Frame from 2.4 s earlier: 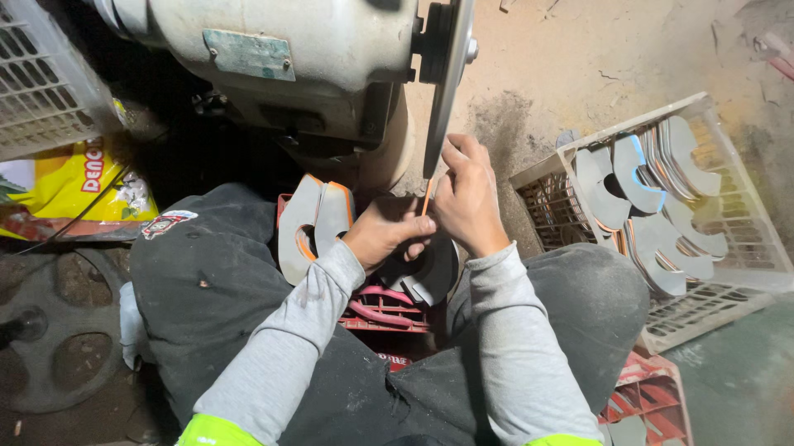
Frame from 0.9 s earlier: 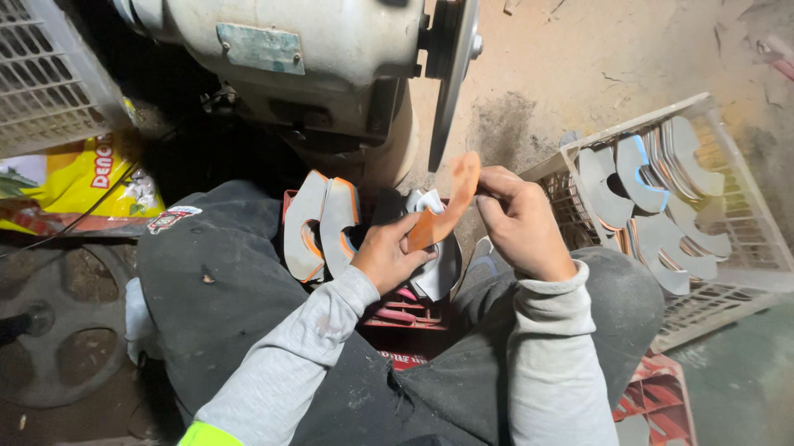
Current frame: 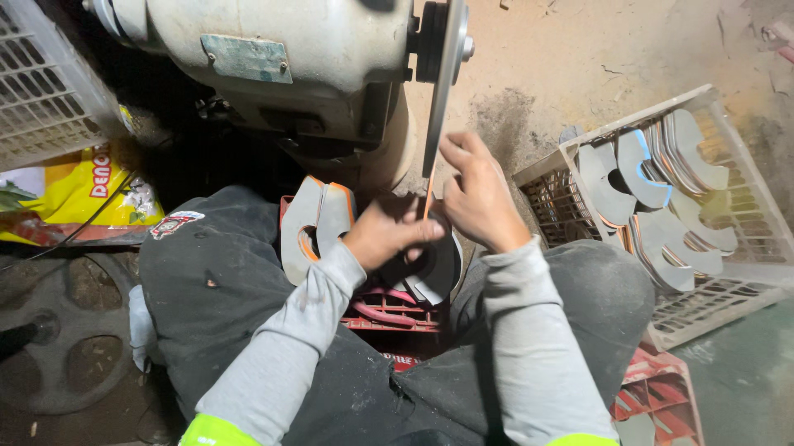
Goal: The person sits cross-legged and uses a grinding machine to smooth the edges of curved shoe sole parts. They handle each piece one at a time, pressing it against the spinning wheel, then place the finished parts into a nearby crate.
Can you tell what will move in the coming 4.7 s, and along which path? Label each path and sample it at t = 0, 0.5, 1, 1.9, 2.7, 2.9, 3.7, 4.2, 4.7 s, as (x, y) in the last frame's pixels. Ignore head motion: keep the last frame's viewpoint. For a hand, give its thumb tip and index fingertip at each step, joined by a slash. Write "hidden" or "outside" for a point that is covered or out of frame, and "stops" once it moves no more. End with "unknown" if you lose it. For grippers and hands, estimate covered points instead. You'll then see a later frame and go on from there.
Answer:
orange curved sole piece: (429, 193) (470, 208) (436, 172) (442, 189) (435, 194) (431, 189) (423, 190) (435, 187) (418, 194)
left hand: (439, 227)/(425, 218) (469, 279)/(447, 254) (454, 234)/(446, 204) (441, 257)/(421, 210) (434, 258)/(423, 208) (440, 254)/(430, 212) (441, 222)/(436, 206) (434, 255)/(420, 196) (437, 228)/(434, 203)
right hand: (459, 177)/(436, 136) (496, 226)/(497, 193) (461, 173)/(452, 143) (472, 187)/(455, 174) (461, 199)/(443, 190) (459, 180)/(443, 169) (449, 158)/(431, 144) (460, 193)/(443, 183) (440, 158)/(421, 148)

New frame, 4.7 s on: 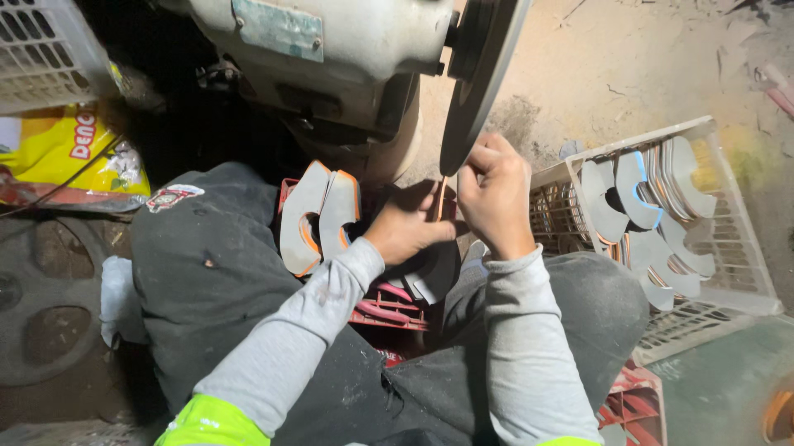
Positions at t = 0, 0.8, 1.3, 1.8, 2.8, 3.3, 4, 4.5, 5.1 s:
orange curved sole piece: (442, 196) (441, 197) (468, 204) (475, 196) (453, 183) (448, 204) (459, 190) (459, 215) (431, 227)
left hand: (455, 231)/(453, 206) (453, 247)/(437, 200) (430, 254)/(434, 205) (458, 260)/(447, 222) (454, 207)/(459, 183) (446, 245)/(456, 209) (457, 214)/(462, 203) (436, 271)/(430, 227) (419, 228)/(414, 221)
right hand: (471, 163)/(453, 150) (475, 178)/(464, 166) (529, 172)/(489, 172) (510, 205)/(510, 204) (477, 162)/(465, 132) (473, 200)/(463, 162) (483, 166)/(469, 132) (491, 228)/(466, 197) (465, 250)/(470, 236)

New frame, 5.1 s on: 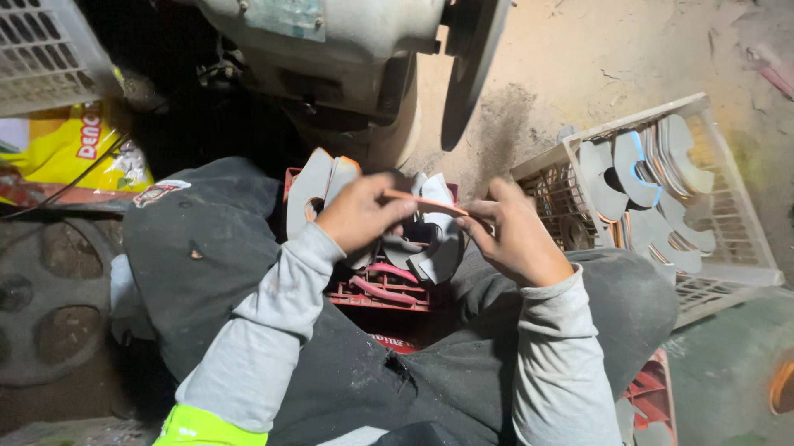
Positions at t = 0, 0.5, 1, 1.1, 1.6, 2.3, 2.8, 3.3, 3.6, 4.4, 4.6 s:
orange curved sole piece: (424, 203) (443, 225) (433, 216) (427, 201) (431, 208) (435, 226) (451, 236) stops
gray and white curved sole piece: (340, 177) (340, 177) (340, 177) (340, 177) (340, 177) (340, 177) (355, 167) (476, 210) (480, 152) (454, 155) (471, 177)
left hand: (413, 208)/(408, 203) (388, 194)/(377, 171) (386, 191)/(390, 164) (389, 192)/(390, 165) (388, 200)/(390, 183) (391, 196)/(396, 174) (387, 197)/(376, 148) (430, 241)/(427, 200) (456, 217)/(458, 199) (439, 221)/(440, 193) (437, 229)/(430, 191)
right hand: (460, 229)/(464, 214) (457, 234)/(469, 235) (428, 220)/(466, 182) (407, 240)/(456, 184) (433, 228)/(451, 222) (437, 228)/(474, 182) (443, 201)/(455, 169) (505, 169)/(501, 173) (490, 145)/(479, 127) (472, 155)/(457, 134) (489, 171)/(473, 164)

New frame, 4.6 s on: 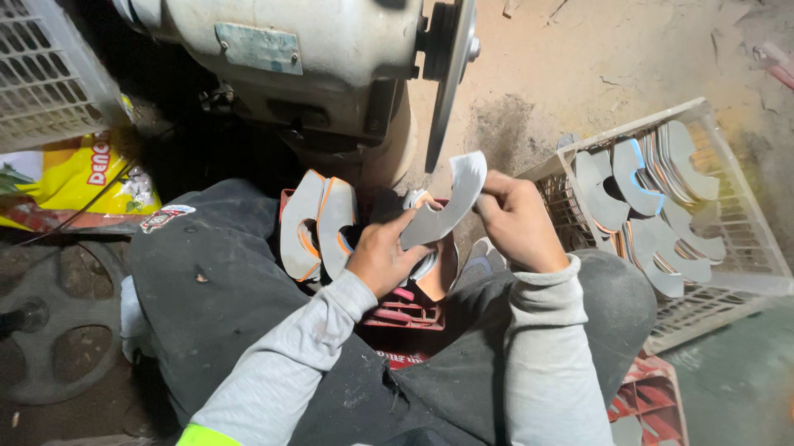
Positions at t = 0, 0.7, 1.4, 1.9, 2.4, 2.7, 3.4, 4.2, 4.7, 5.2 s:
gray and white curved sole piece: (452, 208) (433, 180) (438, 178) (432, 189) (445, 191) (436, 181) (451, 218) (438, 203) (452, 239) (456, 208)
left hand: (430, 252)/(421, 215) (438, 208)/(424, 210) (440, 219)/(424, 227) (432, 225)/(421, 223) (442, 246)/(435, 233) (441, 211)/(426, 218) (439, 286)/(406, 260) (435, 244)/(436, 239) (472, 320)/(446, 293) (448, 262)/(430, 217)
right hand: (475, 196)/(460, 188) (433, 151)/(431, 137) (449, 167)/(437, 139) (441, 173)/(428, 146) (469, 182)/(451, 160) (451, 163)/(434, 135) (470, 250)/(453, 211) (452, 197)/(439, 152) (473, 251)/(460, 211) (516, 158)/(481, 168)

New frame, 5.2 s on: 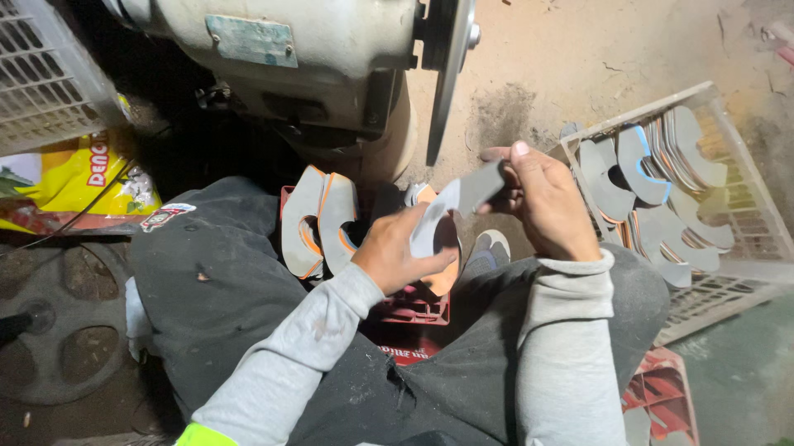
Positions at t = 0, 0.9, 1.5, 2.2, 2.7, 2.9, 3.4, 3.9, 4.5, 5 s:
gray and white curved sole piece: (457, 198) (430, 195) (426, 178) (435, 186) (427, 182) (429, 196) (429, 196) (439, 208) (443, 199) (464, 196)
left hand: (452, 255)/(433, 210) (440, 260)/(424, 215) (441, 197)/(443, 190) (438, 254)/(427, 212) (439, 204)/(433, 199) (436, 253)/(413, 203) (441, 242)/(437, 214) (436, 263)/(409, 207) (439, 259)/(421, 211) (428, 243)/(400, 188)
right hand: (520, 148)/(485, 159) (463, 197)/(438, 191) (455, 149)/(445, 145) (463, 185)/(447, 176) (457, 155)/(437, 140) (461, 206)/(446, 205) (458, 180)/(445, 165) (464, 222)/(455, 217) (474, 199)/(457, 194) (480, 210)/(481, 206)

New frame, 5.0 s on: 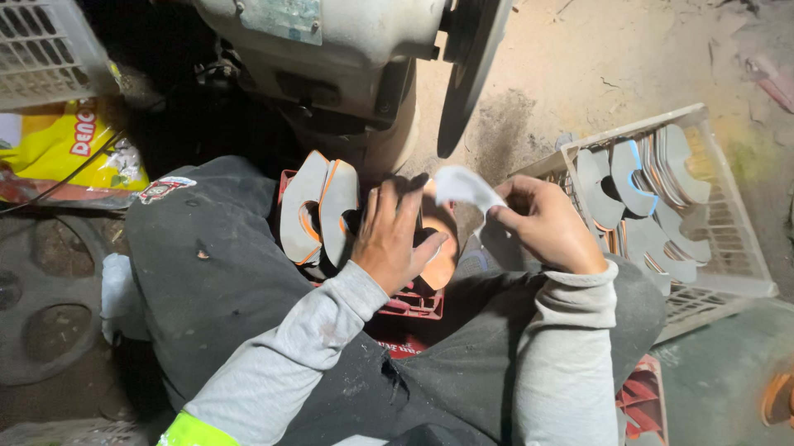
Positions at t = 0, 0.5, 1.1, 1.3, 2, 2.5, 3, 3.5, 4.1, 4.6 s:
gray and white curved sole piece: (478, 196) (466, 172) (453, 190) (469, 191) (455, 184) (484, 214) (468, 211) (441, 223) (430, 221) (430, 221)
gray sole piece with orange underside: (392, 199) (392, 199) (392, 199) (392, 199) (392, 199) (392, 199) (392, 199) (392, 199) (384, 212) (384, 228)
left hand: (439, 239)/(418, 182) (456, 228)/(458, 203) (443, 236)/(450, 210) (433, 245)/(426, 201) (441, 228)/(451, 213) (436, 257)/(430, 214) (398, 186)/(396, 177) (394, 194)/(386, 176) (350, 171)/(337, 153) (350, 207)/(358, 201)
right hand: (493, 211)/(493, 207) (479, 165)/(468, 146) (474, 179)/(459, 152) (491, 188)/(471, 172) (464, 177)/(454, 139) (490, 212)/(476, 198) (473, 225)/(479, 215) (453, 230)/(475, 218) (381, 264)/(384, 249) (384, 265)/(397, 245)

